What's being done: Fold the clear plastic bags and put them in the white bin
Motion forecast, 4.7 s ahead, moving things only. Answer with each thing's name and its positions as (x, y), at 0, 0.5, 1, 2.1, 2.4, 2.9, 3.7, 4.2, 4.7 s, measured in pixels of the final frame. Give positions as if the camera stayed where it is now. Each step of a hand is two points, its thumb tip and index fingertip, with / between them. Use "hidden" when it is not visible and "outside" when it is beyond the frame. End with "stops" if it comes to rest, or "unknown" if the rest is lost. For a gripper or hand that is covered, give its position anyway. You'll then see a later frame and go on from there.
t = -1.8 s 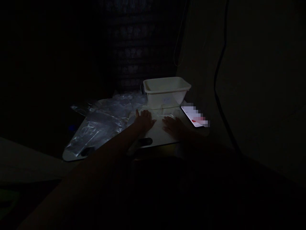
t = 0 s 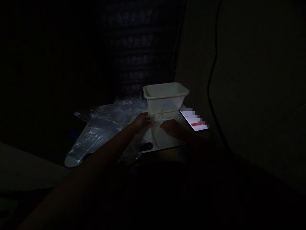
left hand: (147, 114)/(148, 114) (151, 122)/(152, 117) (156, 124)/(153, 126) (160, 137)/(155, 126) (161, 137)/(156, 127) (164, 140)/(156, 127) (163, 141)/(157, 128) (163, 143)/(158, 131) (165, 150)/(158, 136)
right hand: (165, 128)/(159, 128) (166, 123)/(161, 121) (165, 127)/(160, 126) (162, 123)/(162, 123) (163, 121)/(160, 117) (160, 128)/(158, 122) (159, 128)/(154, 124) (153, 124)/(153, 115) (150, 125)/(151, 117)

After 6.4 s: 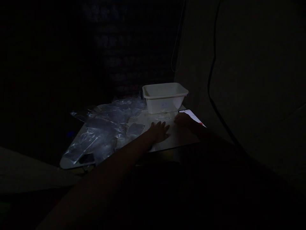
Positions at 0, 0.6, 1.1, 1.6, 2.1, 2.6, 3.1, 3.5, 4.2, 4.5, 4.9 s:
clear plastic bag: (166, 126) (166, 126) (167, 126) (167, 126) (164, 127) (163, 126) (165, 125) (163, 124) stops
left hand: (171, 135)/(169, 127) (162, 125)/(162, 116) (168, 131)/(166, 125) (167, 132)/(165, 125) (151, 156)/(156, 130) (160, 151)/(163, 138) (159, 129)/(160, 134) (154, 120)/(156, 126) (155, 119)/(155, 125) (152, 131)/(152, 132) (152, 129)/(150, 132)
right hand: (176, 121)/(175, 122) (175, 123)/(172, 125) (174, 118)/(175, 115) (173, 118)/(175, 115) (178, 120)/(175, 119) (178, 121)/(176, 119) (180, 122)/(172, 118) (173, 125)/(166, 122) (169, 128)/(169, 128) (171, 123)/(171, 126) (169, 122)/(171, 127)

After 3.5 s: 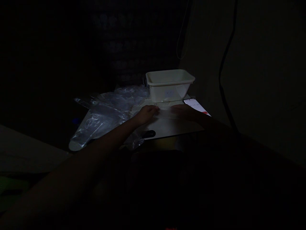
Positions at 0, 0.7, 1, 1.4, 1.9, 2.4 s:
left hand: (158, 107)/(160, 113) (159, 106)/(159, 113) (156, 119)/(155, 120) stops
right hand: (177, 114)/(169, 110) (173, 116)/(173, 116) (174, 111)/(174, 114) (172, 110)/(175, 116) (173, 111)/(176, 116) (174, 113)/(177, 117)

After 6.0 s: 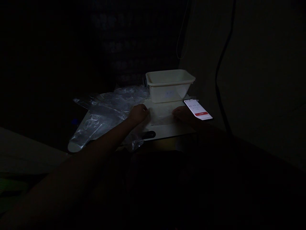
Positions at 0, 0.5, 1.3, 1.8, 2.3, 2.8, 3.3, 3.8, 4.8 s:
left hand: (148, 112)/(148, 113) (161, 121)/(156, 115) (161, 116)/(157, 108) (160, 117)/(156, 111) (161, 118)/(153, 111) unknown
right hand: (175, 114)/(175, 119) (175, 114)/(175, 118) (164, 110)/(161, 106) (159, 117)/(158, 111) (160, 117)/(160, 110) (168, 117)/(165, 114) (174, 117)/(169, 114) (172, 110)/(170, 105) (167, 117)/(164, 113)

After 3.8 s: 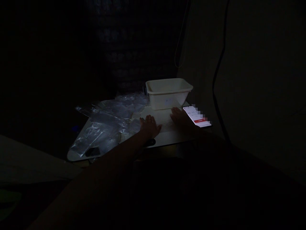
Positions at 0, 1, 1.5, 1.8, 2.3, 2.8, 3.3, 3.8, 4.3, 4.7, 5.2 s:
clear plastic bag: (164, 125) (162, 125) (164, 123) (171, 124) (175, 125) (175, 125) (174, 120) (163, 116) (161, 121) (161, 119) (160, 114)
left hand: (161, 125)/(153, 117) (159, 123)/(149, 116) (157, 123)/(156, 121) (168, 132)/(166, 132) (170, 131)/(169, 132) (168, 132)/(167, 132) (169, 128)/(167, 130) (151, 107)/(156, 108) (153, 118)/(154, 117) (152, 117)/(152, 116) (150, 117)/(151, 115)
right hand: (172, 117)/(170, 112) (167, 124)/(164, 119) (172, 119)/(166, 115) (173, 118)/(169, 112) (175, 115)/(170, 111) (176, 114)/(171, 110) (181, 106)/(177, 107) (178, 106)/(165, 113) (173, 110)/(167, 117) (171, 118)/(168, 117) (172, 117)/(169, 114)

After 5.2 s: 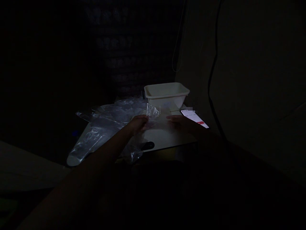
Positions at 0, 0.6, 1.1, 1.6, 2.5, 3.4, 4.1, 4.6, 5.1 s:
clear plastic bag: (159, 118) (161, 125) (163, 125) (164, 126) (159, 131) stops
left hand: (149, 121)/(149, 119) (147, 122)/(151, 121) (154, 126)/(154, 121) (156, 131)/(154, 124) unknown
right hand: (171, 121)/(167, 117) (173, 119)/(169, 116) (176, 120)/(173, 115) (175, 116)/(171, 114) (152, 130)/(152, 123) (152, 130)/(154, 123) (156, 129)/(158, 122) (159, 129)/(161, 122) (164, 129)/(164, 123)

